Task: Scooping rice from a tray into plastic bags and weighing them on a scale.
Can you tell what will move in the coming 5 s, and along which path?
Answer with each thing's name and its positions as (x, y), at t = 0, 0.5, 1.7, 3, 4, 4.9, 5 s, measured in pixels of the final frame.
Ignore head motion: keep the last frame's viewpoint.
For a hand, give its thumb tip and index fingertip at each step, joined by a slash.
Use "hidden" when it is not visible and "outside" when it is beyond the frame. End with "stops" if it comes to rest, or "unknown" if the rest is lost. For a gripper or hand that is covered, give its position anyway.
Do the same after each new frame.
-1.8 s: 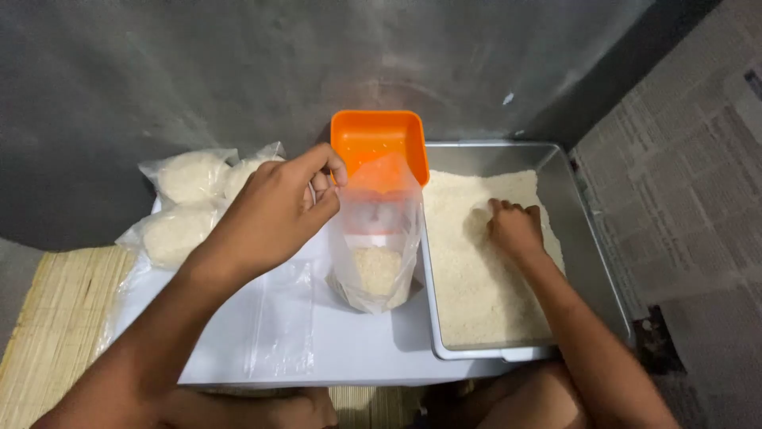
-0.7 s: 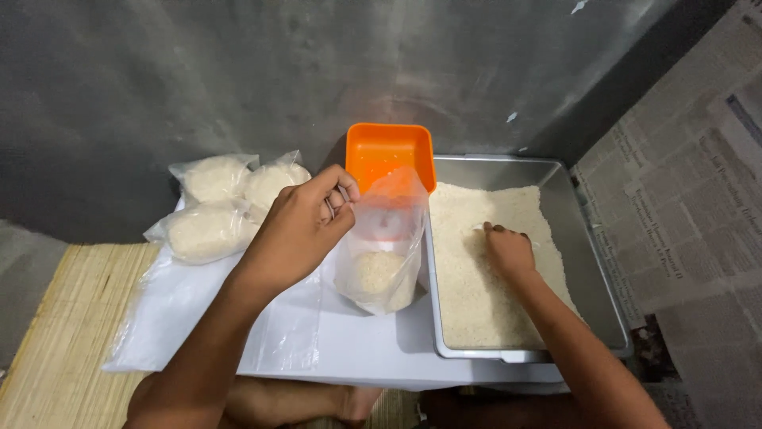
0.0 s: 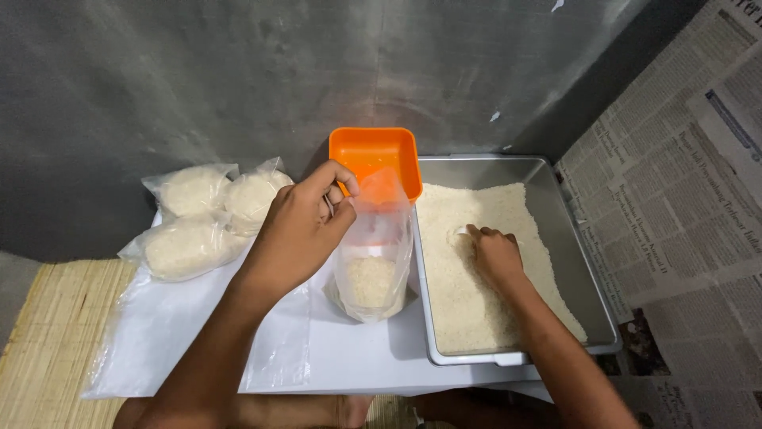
small white measuring scoop: (462, 236) (462, 235) (462, 234) (477, 219) (369, 179) (459, 236) (455, 233)
left hand: (342, 206)/(355, 198) (346, 206)/(357, 194) (346, 215)/(357, 191) (351, 216)/(362, 193) (334, 203)/(342, 185) (341, 209)/(351, 193) (341, 211)/(351, 193)
right hand: (478, 246)/(470, 229) (475, 243)/(468, 228) (474, 242)/(467, 226) (489, 224)/(487, 212) (393, 174)/(373, 157) (472, 247)/(463, 230) (470, 244)/(461, 226)

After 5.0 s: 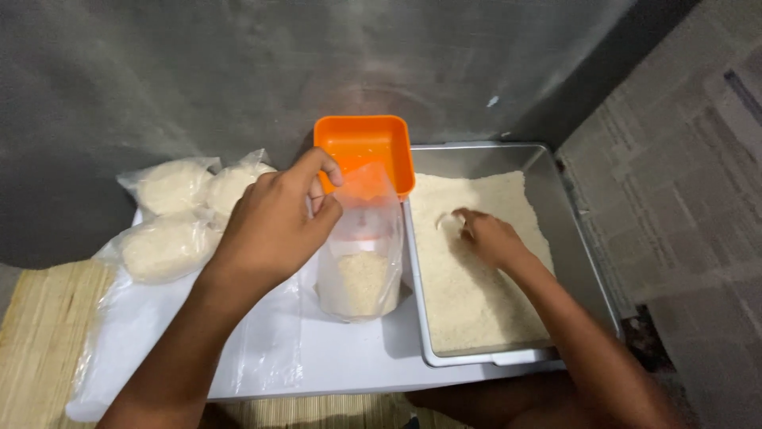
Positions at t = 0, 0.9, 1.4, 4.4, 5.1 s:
small white measuring scoop: (450, 223) (475, 201) (413, 158) (461, 217) (382, 164)
left hand: (323, 207)/(334, 188) (326, 205)/(331, 188) (320, 203)/(332, 185) (291, 401)/(293, 400) (319, 223)/(310, 225)
right hand: (465, 234)/(456, 215) (483, 199)/(478, 190) (445, 159)/(412, 142) (477, 212)/(463, 207) (410, 172)/(388, 137)

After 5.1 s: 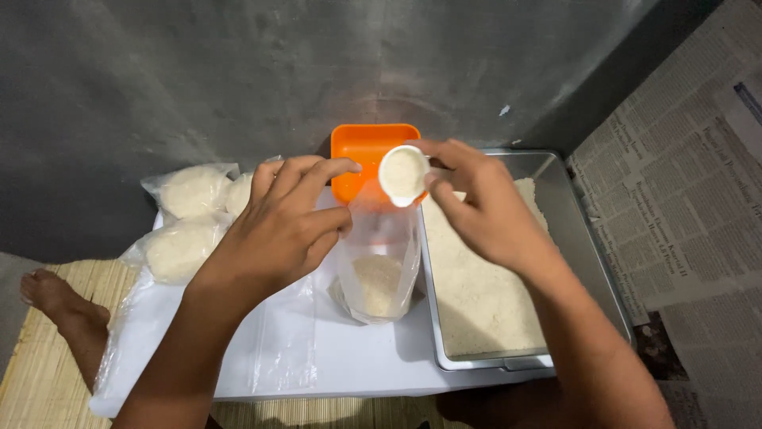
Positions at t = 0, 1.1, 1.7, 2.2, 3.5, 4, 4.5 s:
small white measuring scoop: (405, 174) (481, 145) (484, 233) (471, 239) (466, 200) (447, 174) (377, 195)
left hand: (341, 230)/(333, 232) (488, 406)/(501, 409) (474, 302)/(466, 258) (474, 300)/(461, 278) (466, 302)/(462, 277) (393, 250)/(388, 258) (336, 216)/(316, 248)
right hand: (433, 182)/(411, 148) (500, 157)/(496, 129) (498, 236)/(492, 223) (483, 245)/(473, 234) (488, 205)/(471, 192) (482, 190)/(453, 149) (405, 200)/(384, 178)

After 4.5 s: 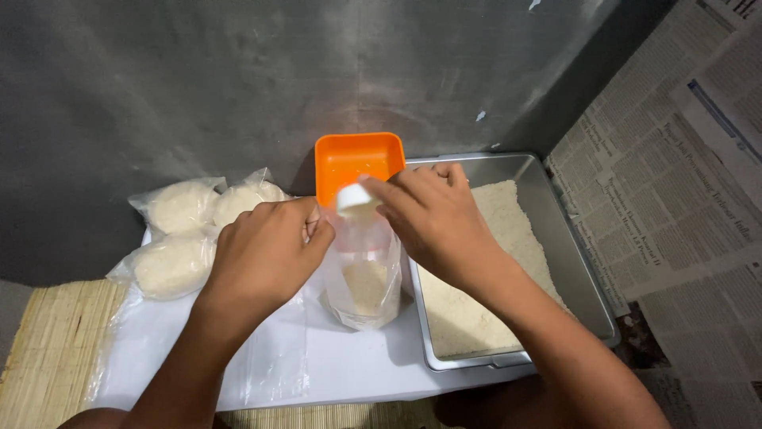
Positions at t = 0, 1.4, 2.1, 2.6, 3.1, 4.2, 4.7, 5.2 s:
small white measuring scoop: (356, 199) (488, 247) (499, 244) (483, 253) (502, 213) (373, 200) (365, 202) (477, 219)
left hand: (317, 221)/(298, 252) (468, 286)/(459, 277) (463, 278)/(457, 273) (459, 275)/(452, 273) (450, 274)/(453, 278) (340, 237)/(345, 238) (345, 244)/(351, 229) (462, 345)/(477, 310)
right hand: (384, 203)/(361, 182) (502, 254)/(492, 239) (508, 243)/(502, 234) (497, 251)/(488, 243) (520, 222)/(506, 199) (410, 218)/(382, 178) (401, 206)/(387, 199) (504, 224)/(485, 208)

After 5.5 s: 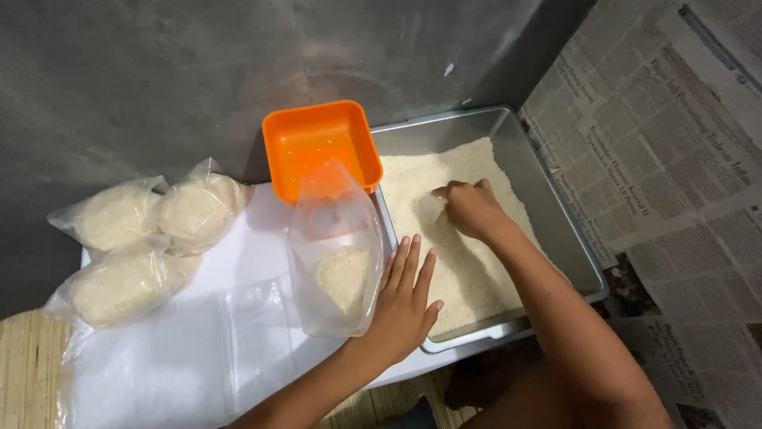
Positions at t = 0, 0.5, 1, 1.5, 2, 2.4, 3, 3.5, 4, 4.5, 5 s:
small white measuring scoop: (432, 206) (433, 198) (418, 212) (428, 196) (409, 143) (335, 172) (307, 189) (303, 197) (301, 189) (452, 179) (423, 195)
open clear plastic bag partly filled with rice: (336, 251) (336, 251) (336, 251) (336, 251) (336, 251) (336, 251) (325, 262) (323, 264) (322, 265) (319, 257) (319, 257)
left hand: (442, 304)/(433, 252) (434, 302)/(426, 254) (435, 302)/(428, 255) (434, 302)/(425, 255) (451, 375)/(469, 326) (271, 257)/(239, 297) (264, 247)/(260, 272) (263, 244)/(258, 270) (251, 248)/(239, 279) (443, 276)/(430, 242) (429, 257)/(402, 218)
right hand: (462, 209)/(437, 199) (456, 198)/(442, 187) (440, 214)/(424, 201) (448, 191)/(436, 189) (438, 150)/(419, 139) (384, 173)/(352, 138) (357, 195)/(316, 159) (353, 197)/(310, 170) (347, 175)/(319, 170) (471, 179)/(458, 162) (439, 198)/(429, 188)

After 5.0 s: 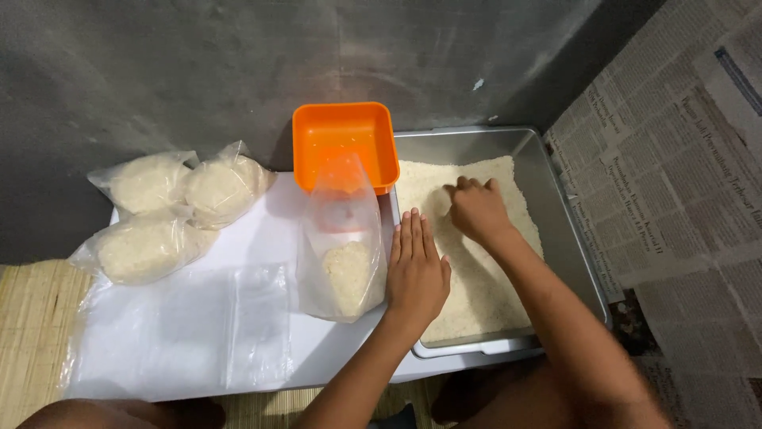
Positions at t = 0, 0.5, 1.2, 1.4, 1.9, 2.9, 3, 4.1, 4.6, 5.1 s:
small white measuring scoop: (444, 199) (445, 204) (440, 205) (433, 213) (461, 169) (340, 165) (341, 166) (485, 155) (468, 205) (457, 217)
left hand: (444, 258)/(423, 217) (443, 258)/(423, 221) (444, 258)/(424, 237) (444, 257)/(424, 239) (452, 298)/(456, 263) (288, 235)/(298, 216) (288, 233)/(298, 216) (468, 341)/(493, 314) (443, 265)/(432, 223) (443, 266)/(428, 227)
right hand: (460, 203)/(451, 193) (458, 210)/(451, 200) (459, 210)/(451, 198) (454, 214)/(444, 201) (483, 185)/(479, 158) (383, 185)/(351, 142) (378, 184)/(351, 145) (502, 165)/(499, 141) (491, 208)/(478, 193) (474, 220)/(462, 205)

